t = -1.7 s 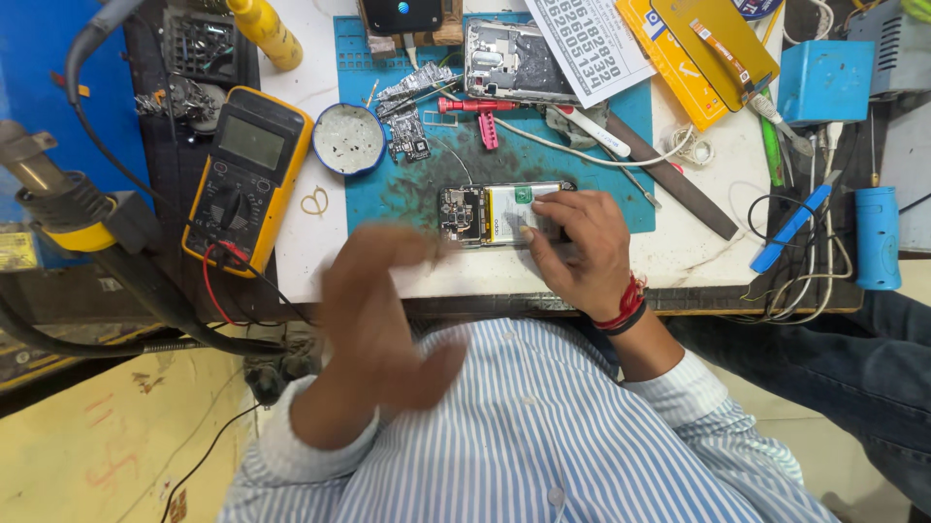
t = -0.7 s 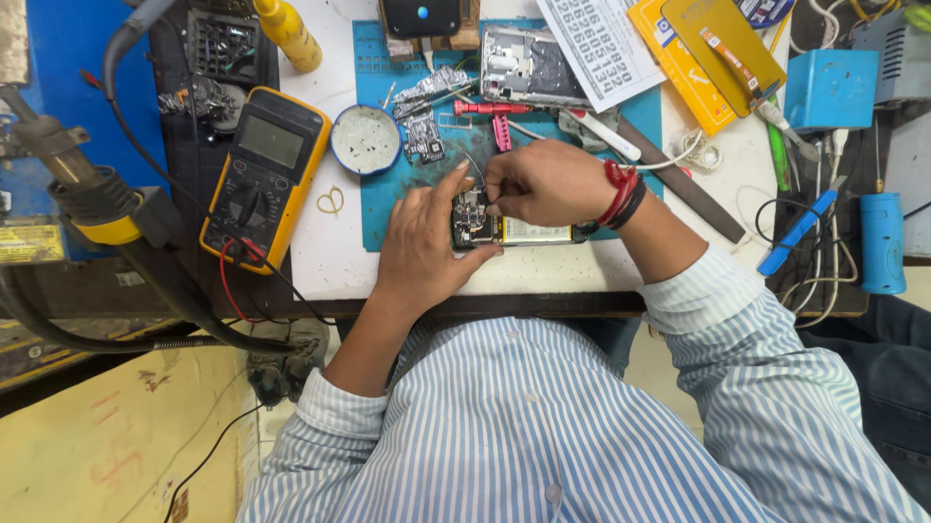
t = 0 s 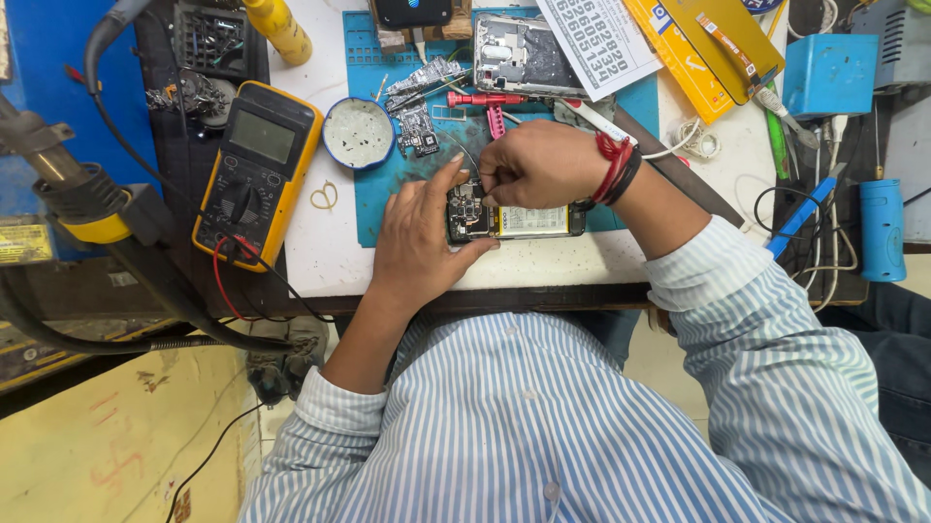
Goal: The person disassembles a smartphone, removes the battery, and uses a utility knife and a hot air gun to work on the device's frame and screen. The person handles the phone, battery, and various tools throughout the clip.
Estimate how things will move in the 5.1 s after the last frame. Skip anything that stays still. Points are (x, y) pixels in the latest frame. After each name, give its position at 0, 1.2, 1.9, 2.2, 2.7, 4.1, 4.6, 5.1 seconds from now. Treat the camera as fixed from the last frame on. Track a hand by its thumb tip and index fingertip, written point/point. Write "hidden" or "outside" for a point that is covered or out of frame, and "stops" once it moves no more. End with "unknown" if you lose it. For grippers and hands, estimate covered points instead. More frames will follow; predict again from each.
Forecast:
opened black smartphone: (516, 214) (513, 207) (514, 210) (513, 209) (512, 214) (464, 220) (464, 206) (464, 208)
white phone battery with yellow edges: (532, 219) (529, 207) (530, 209) (531, 209) (529, 219) (475, 241) (483, 227) (482, 232)
thin metal pry tool: hidden hidden hidden hidden hidden (618, 197) (633, 284) (650, 278)
left hand: (494, 251)/(456, 156) (495, 247)/(469, 165) (493, 250)/(467, 166) (493, 250)/(468, 165) (493, 252)/(469, 167) (369, 207)/(488, 170) (361, 201)/(488, 155) (350, 201)/(494, 159)
right hand: (497, 203)/(498, 190) (547, 191)/(543, 171) (546, 191)/(540, 171) (548, 196)/(541, 163) (512, 188)/(509, 165) (635, 240)/(642, 211) (574, 289)/(574, 277) (589, 263)/(592, 247)

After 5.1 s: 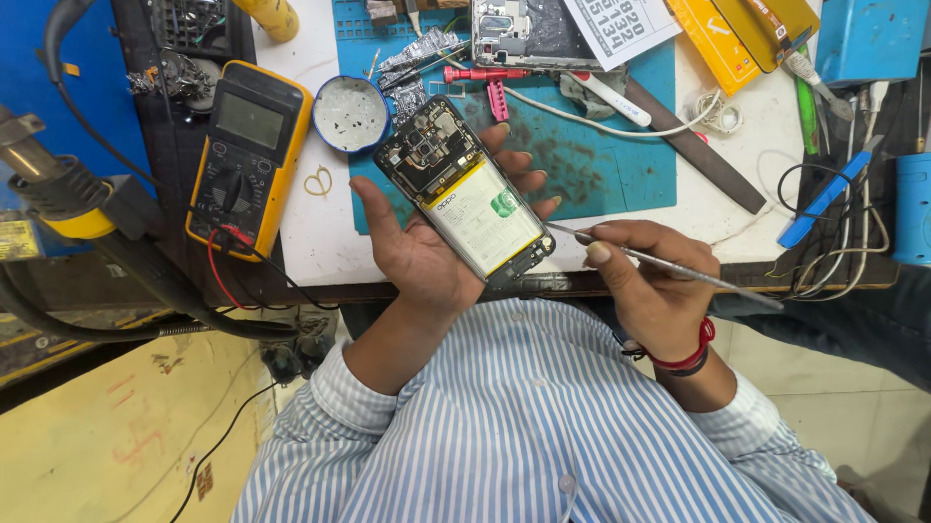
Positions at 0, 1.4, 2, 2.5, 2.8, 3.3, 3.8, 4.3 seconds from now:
opened black smartphone: (464, 192) (457, 203) (452, 202) (447, 195) (448, 195) (437, 192) (442, 184) (447, 171)
white phone battery with yellow edges: (483, 216) (481, 227) (473, 221) (472, 217) (473, 218) (464, 211) (466, 202) (468, 183)
thin metal pry tool: (662, 263) (611, 245) (650, 290) (613, 305) (603, 308) (597, 315) (585, 322) (584, 326)
left hand: (345, 186)/(495, 139) (369, 207)/(490, 151) (354, 185)/(477, 140) (342, 197)/(466, 142) (351, 203)/(471, 143) (335, 189)/(442, 125) (346, 170)/(457, 123) (348, 146)/(463, 102)
right hand: (597, 247)/(601, 230) (564, 233)/(565, 224) (579, 269)/(585, 253) (538, 296)/(550, 276) (527, 297)/(538, 277) (520, 292)/(531, 275) (510, 289)/(525, 273) (507, 283)/(525, 268)

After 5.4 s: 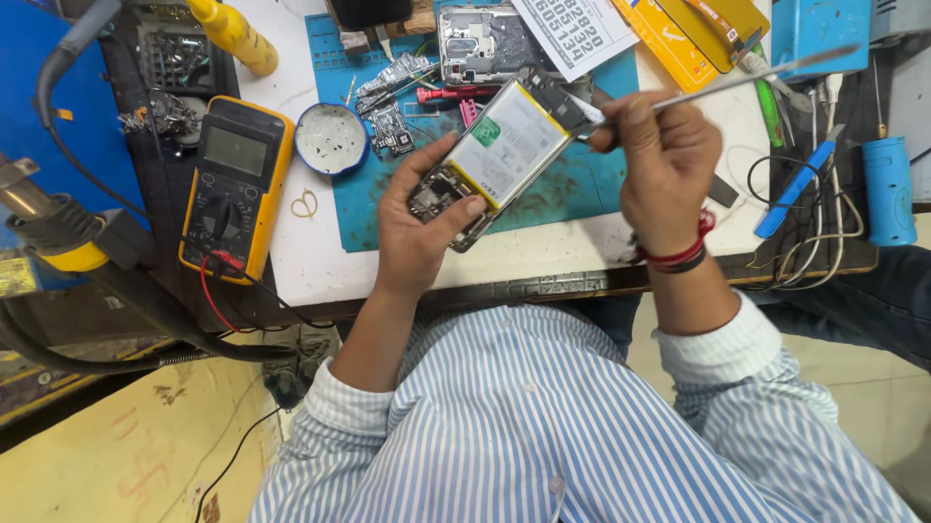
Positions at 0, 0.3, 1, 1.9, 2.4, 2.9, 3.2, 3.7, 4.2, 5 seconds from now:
opened black smartphone: (498, 157) (498, 165) (484, 179) (534, 178) (532, 179) (528, 182) (524, 180) stops
white phone battery with yellow edges: (508, 144) (498, 171) hidden (518, 182) (513, 185) (517, 187) (516, 186) (527, 191) (528, 193) (518, 193)
thin metal pry tool: (720, 87) (684, 85) (531, 86) (590, 220) (590, 231) (597, 149) (590, 161) (612, 106) (603, 98) (601, 197)
left hand: (479, 202)/(455, 141) (519, 182)/(452, 111) (504, 195)/(463, 153) (497, 215)/(473, 142) (496, 216)/(478, 145) (496, 214)/(489, 161) (494, 208)/(490, 162) (490, 200)/(495, 180) (488, 201)/(494, 179) (488, 200)/(491, 173)
right hand: (637, 105)/(612, 113) (571, 115)/(571, 124) (479, 137)/(490, 132) (539, 196)/(544, 177) (540, 191)/(536, 173) (544, 167)/(550, 157) (540, 165)/(539, 156) (540, 163)/(550, 160) (543, 160)/(561, 164) (544, 191)/(541, 180)

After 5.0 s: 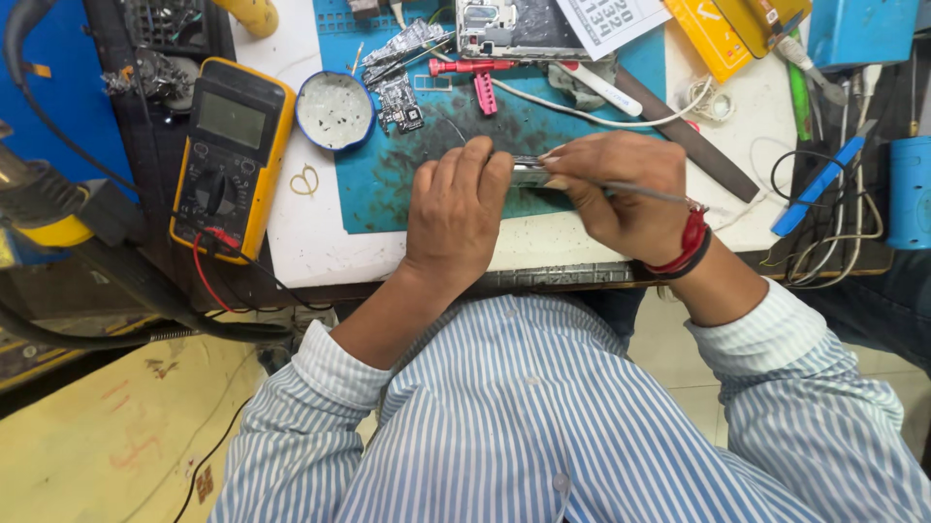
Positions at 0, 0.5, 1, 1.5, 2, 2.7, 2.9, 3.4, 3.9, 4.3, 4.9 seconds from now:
opened black smartphone: (534, 171) (540, 176) (540, 176) (546, 172) (548, 170) (549, 174) (550, 175) (540, 173) (544, 167) (543, 166) (562, 156)
white phone battery with yellow edges: (529, 177) (539, 180) (540, 181) (543, 175) (542, 174) (546, 180) (547, 181) (537, 179) (543, 175) (543, 174) (546, 165)
thin metal pry tool: (618, 186) (621, 99) (610, 88) (621, 130) (667, 215) (692, 91) (681, 139) (629, 177) (623, 105) (612, 88) (713, 71)
right hand: (558, 177)/(556, 165) (542, 152)/(549, 143) (541, 152)/(558, 153) (564, 151)/(563, 145) (587, 186)/(589, 176) (587, 158)/(596, 154) (595, 168)/(599, 161) (561, 176)/(549, 161) (550, 135)/(555, 140) (540, 125)/(555, 133) (688, 74)/(677, 96)

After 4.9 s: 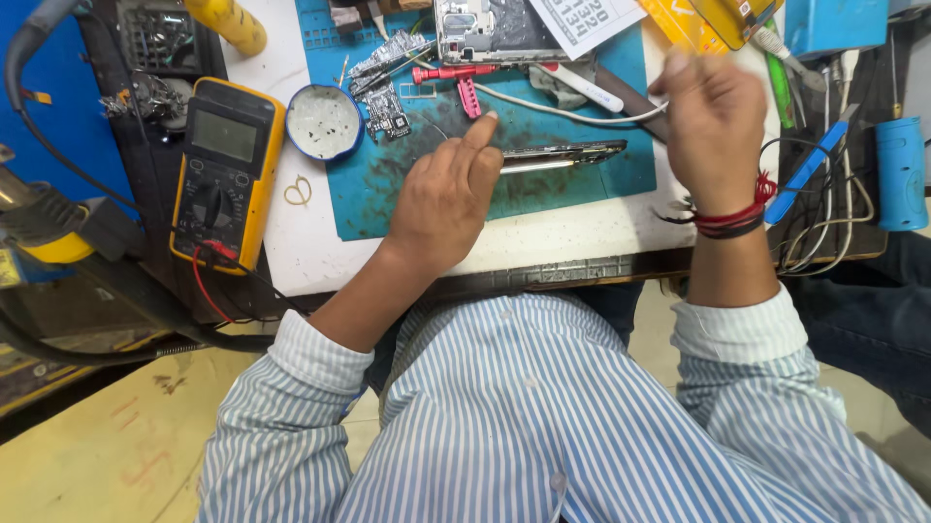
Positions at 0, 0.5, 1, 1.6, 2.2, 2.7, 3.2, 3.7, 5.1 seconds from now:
opened black smartphone: (550, 155) (549, 146) (505, 150) (511, 285) (522, 308) (494, 255) (526, 261) (516, 217) (470, 181)
white phone battery with yellow edges: (535, 166) (508, 164) (507, 158) (511, 287) (522, 315) (491, 258) (515, 264) (498, 238) (485, 200)
thin metal pry tool: (692, 65) (617, 111) stops
left hand: (485, 177)/(487, 161) (485, 174)/(489, 152) (487, 181)/(446, 103) (485, 214)/(537, 212) (509, 256)/(552, 269) (422, 200)/(492, 171) (464, 208)/(546, 232) (480, 183)/(534, 224) (481, 220)/(477, 183)
right hand: (670, 69)/(661, 92) (519, 184)/(522, 158) (533, 173)/(540, 158) (519, 287)/(540, 282) (534, 320)/(565, 328) (546, 262)/(524, 253) (551, 247)/(542, 223) (536, 273)/(522, 246) (527, 213)/(520, 198)

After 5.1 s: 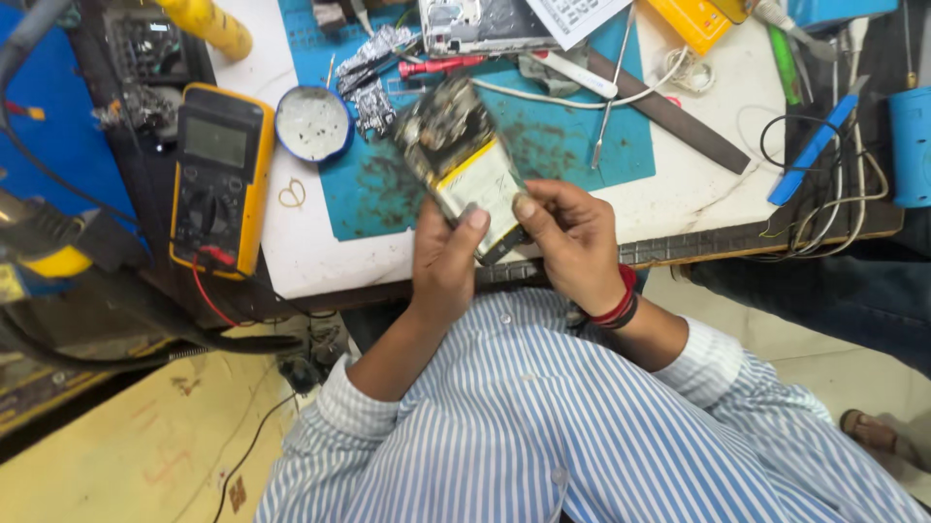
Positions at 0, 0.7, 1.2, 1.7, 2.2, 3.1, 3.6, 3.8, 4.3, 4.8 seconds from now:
opened black smartphone: (465, 174) (533, 265) (522, 293) (517, 282) (557, 223) (523, 268) (539, 274) (542, 275) (514, 245) (485, 231)
white phone battery with yellow edges: (482, 193) (538, 257) (524, 288) (518, 277) (562, 209) (531, 245) (546, 260) (552, 257) (609, 234) (594, 203)
left hand: (478, 214)/(473, 176) (512, 242)/(513, 228) (504, 270)/(500, 264) (489, 258)/(485, 256) (510, 243)/(488, 214) (524, 246)/(559, 220) (533, 289)/(572, 214) (542, 286)/(577, 213) (504, 237)/(527, 199) (479, 208)/(486, 166)
right hand: (525, 204)/(518, 190) (557, 212)/(556, 219) (531, 264)/(527, 253) (533, 270)/(547, 229) (528, 229)/(570, 172) (513, 293)/(536, 284) (530, 306)/(560, 316) (544, 310)/(578, 323) (644, 231)/(671, 254) (613, 204)/(592, 173)

